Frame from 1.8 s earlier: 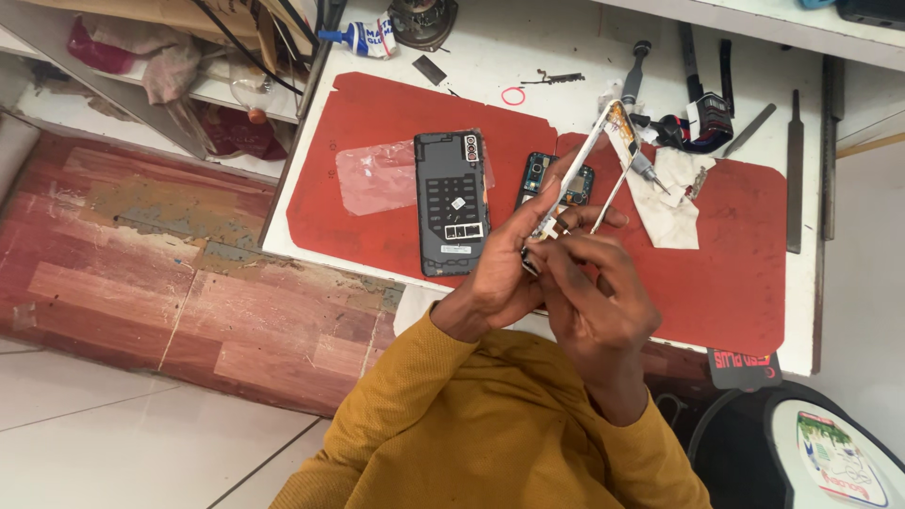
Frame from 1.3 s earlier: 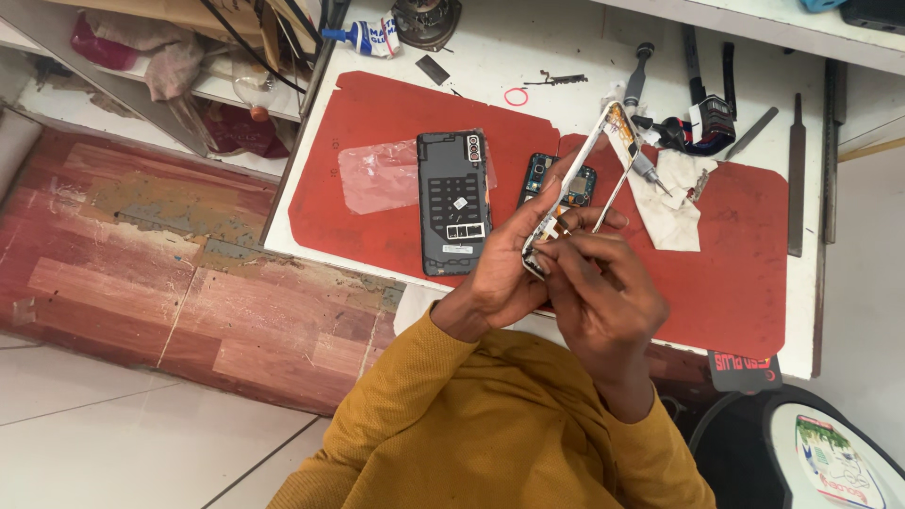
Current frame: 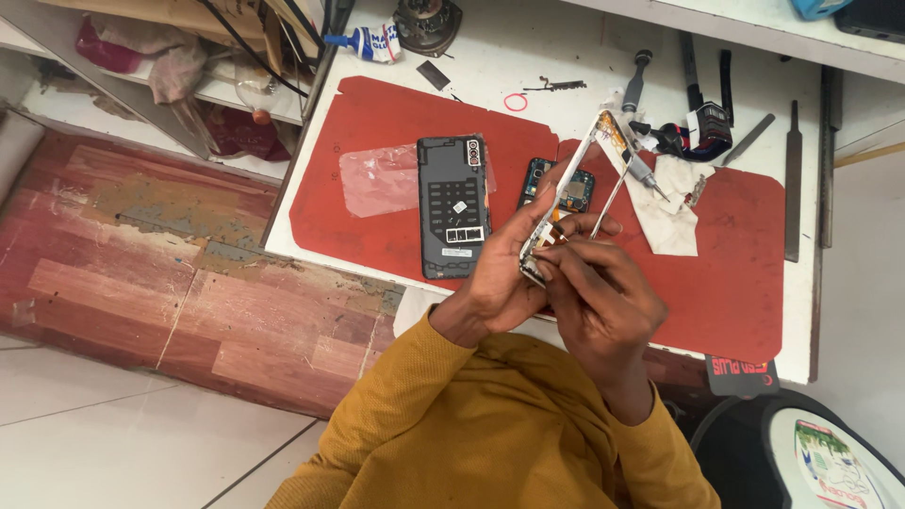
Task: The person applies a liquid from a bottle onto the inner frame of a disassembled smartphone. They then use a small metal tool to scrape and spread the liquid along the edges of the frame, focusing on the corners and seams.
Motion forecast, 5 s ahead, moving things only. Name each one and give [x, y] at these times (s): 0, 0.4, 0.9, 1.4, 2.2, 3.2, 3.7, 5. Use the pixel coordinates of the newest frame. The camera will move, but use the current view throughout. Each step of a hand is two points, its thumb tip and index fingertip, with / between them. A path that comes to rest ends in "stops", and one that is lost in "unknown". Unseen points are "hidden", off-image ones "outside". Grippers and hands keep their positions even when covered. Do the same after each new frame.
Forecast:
white smartphone inner frame: [577, 198] [575, 195] [574, 194] [577, 196] [580, 199] [582, 198] [584, 211] [562, 239]
small dark metal scraper: hidden hidden hidden hidden hidden hidden [575, 256] [594, 199]
left hand: [535, 186]/[575, 156] [535, 189]/[570, 155] [537, 186]/[574, 157] [543, 186]/[578, 159] [546, 190]/[578, 164] [548, 187]/[582, 161] [556, 199]/[605, 212] [581, 214]/[599, 162]
right hand: [541, 263]/[548, 248] [533, 272]/[535, 257] [536, 271]/[537, 257] [542, 264]/[546, 249] [552, 262]/[556, 249] [543, 273]/[544, 260] [597, 254]/[592, 244] [604, 214]/[621, 192]

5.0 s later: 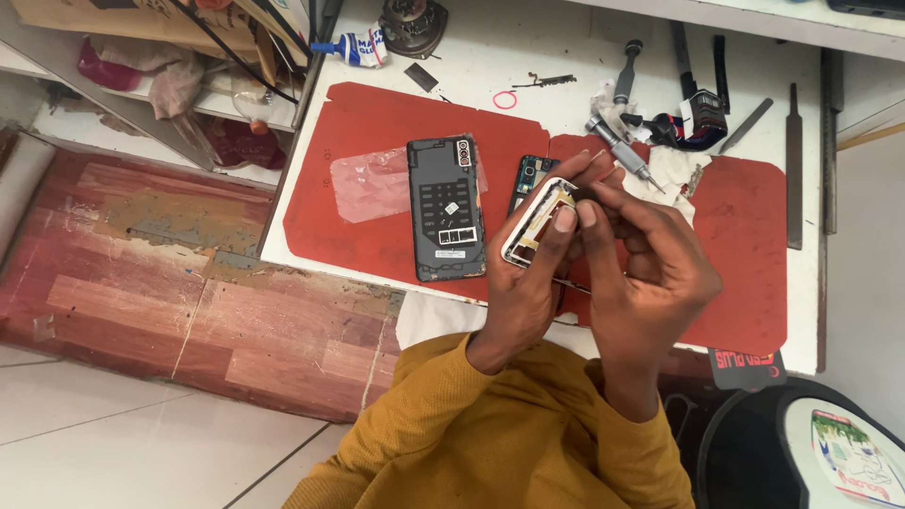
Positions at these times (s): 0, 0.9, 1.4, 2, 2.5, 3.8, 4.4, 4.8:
white smartphone inner frame: [549, 238] [541, 244] [549, 243] [546, 245] [548, 252] [547, 244] [539, 263] [539, 258]
small dark metal scraper: [580, 195] [548, 221] [580, 197] [566, 206] [568, 207] hidden hidden hidden
left hand: [564, 212]/[584, 157] [543, 226]/[591, 187] [541, 230]/[584, 164] [531, 231]/[586, 180] [508, 227]/[585, 183] [491, 206]/[575, 203] [495, 207]/[559, 220] [495, 202]/[565, 214]
right hand: [591, 210]/[607, 187] [567, 219]/[582, 205] [581, 208]/[595, 198] [568, 217]/[584, 202] [568, 219]/[581, 203] [539, 252]/[542, 240] [547, 241]/[555, 226] [545, 246]/[549, 231]

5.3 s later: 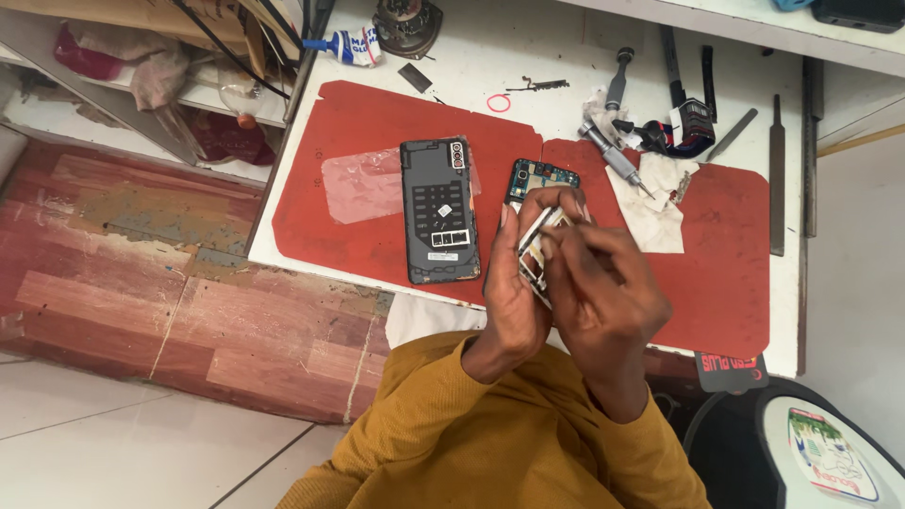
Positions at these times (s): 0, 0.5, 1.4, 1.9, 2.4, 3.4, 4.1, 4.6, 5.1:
white smartphone inner frame: [540, 259] [545, 247] [545, 271] [546, 267] [546, 268] [550, 279] [541, 268] stops
left hand: [499, 208]/[568, 217] [497, 209]/[577, 215] [510, 221]/[587, 202] [516, 225]/[592, 204] [519, 226]/[592, 201] [503, 219]/[583, 206] [508, 219]/[574, 214] [500, 216]/[569, 218] [499, 216]/[561, 228]

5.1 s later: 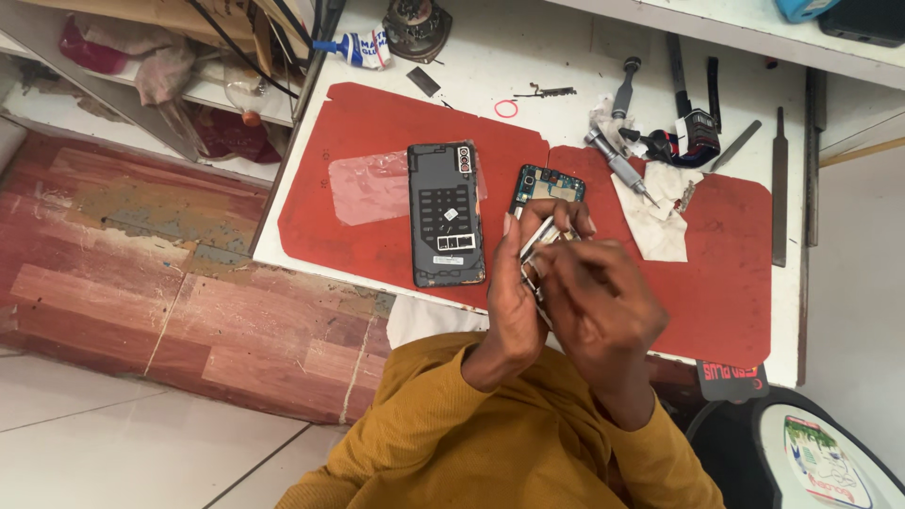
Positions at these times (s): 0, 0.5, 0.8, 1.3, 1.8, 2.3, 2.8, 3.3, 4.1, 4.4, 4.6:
white smartphone inner frame: [542, 266] [542, 276] [543, 271] [562, 285] [567, 285] [563, 275] [553, 264] stops
small dark metal scraper: hidden hidden hidden [561, 231] [566, 246] [576, 218] [565, 209] [563, 213] [568, 211] [540, 236] [557, 221]
left hand: [504, 215]/[566, 228] [501, 214]/[558, 228] [502, 213]/[567, 220] [500, 215]/[585, 207] [493, 211]/[581, 201] [496, 216]/[585, 189] [506, 226]/[575, 195] [510, 230]/[571, 195] [515, 229]/[582, 195] [518, 232]/[587, 206] [518, 225]/[583, 201]
right hand: [546, 261]/[553, 246] [550, 251]/[555, 234] [547, 255]/[554, 242] [566, 242]/[574, 226] [580, 251]/[594, 223] [582, 232]/[600, 208] [567, 220]/[581, 202] [564, 224]/[576, 206] [570, 222]/[581, 202] [553, 241]/[561, 225] [560, 232]/[569, 214]

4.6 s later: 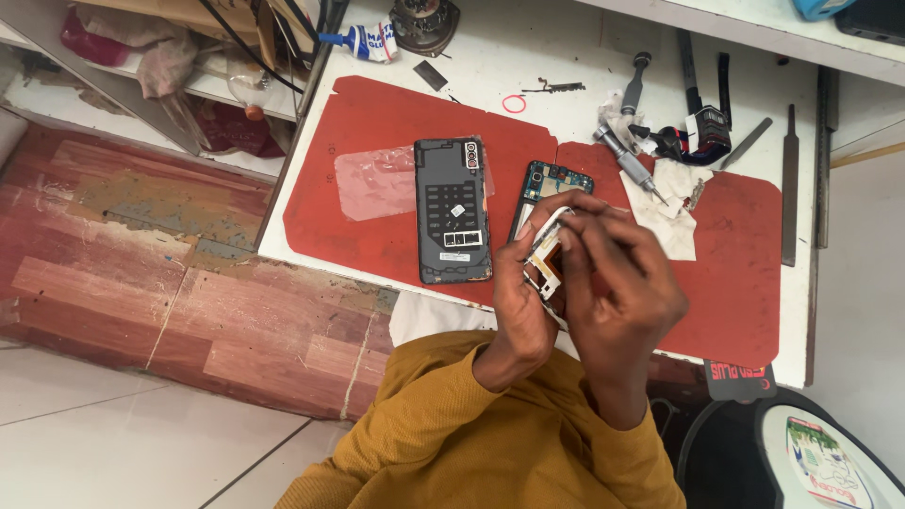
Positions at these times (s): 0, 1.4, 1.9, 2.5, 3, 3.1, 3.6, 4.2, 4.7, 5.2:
small dark metal scraper: [563, 223] [556, 232] hidden hidden hidden hidden [565, 237] [560, 238] [555, 239] [549, 240]
left hand: [523, 227]/[589, 204] [517, 214]/[579, 226] [516, 213]/[577, 219] [510, 215]/[577, 213] [515, 214]/[596, 206] [517, 214]/[597, 210] [513, 218]/[593, 209] [516, 219]/[596, 193] [512, 217]/[589, 205] [510, 220]/[567, 225]
right hand: [566, 235]/[575, 217] [556, 245]/[569, 228] [554, 252]/[563, 236] [554, 256]/[564, 238] [555, 253]/[564, 239] [552, 258]/[559, 244] [572, 246]/[584, 226] [563, 250]/[574, 235] [559, 256]/[568, 237] [555, 254]/[568, 234]

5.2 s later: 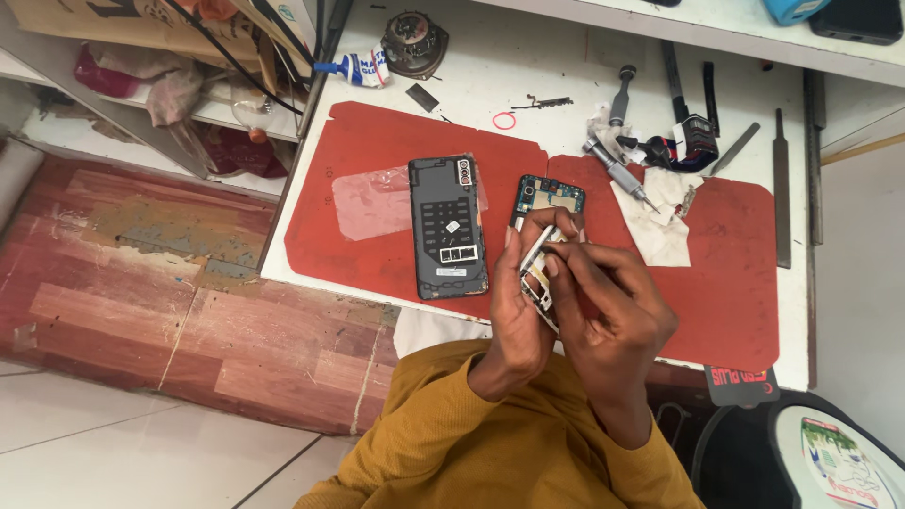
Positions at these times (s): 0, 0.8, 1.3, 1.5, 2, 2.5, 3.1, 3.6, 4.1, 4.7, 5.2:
white smartphone inner frame: [542, 277] [539, 275] [541, 280] [539, 259] [539, 267] [544, 276] [574, 307] [572, 300] [569, 300] [577, 289] [611, 275]
small dark metal scraper: [546, 250] [544, 252] [542, 253] [542, 255] [540, 259] [538, 263] [633, 255] [598, 253] [593, 257] [611, 263] [650, 246]
left hand: [507, 233]/[563, 235] [514, 229]/[556, 241] [518, 227]/[555, 243] [518, 227]/[551, 243] [521, 226]/[555, 245] [524, 235]/[589, 215] [499, 221]/[585, 216] [497, 225]/[585, 217] [500, 237]/[582, 234] [602, 286]/[606, 227] [610, 294]/[621, 238]
right hand: [553, 263]/[563, 243] [544, 271]/[549, 253] [550, 264]/[555, 244] [540, 274]/[547, 257] [547, 271]/[551, 256] [546, 273]/[554, 258] [634, 262]/[653, 241] [602, 265]/[616, 246] [598, 270]/[612, 254] [624, 277]/[640, 254] [651, 263]/[666, 250]

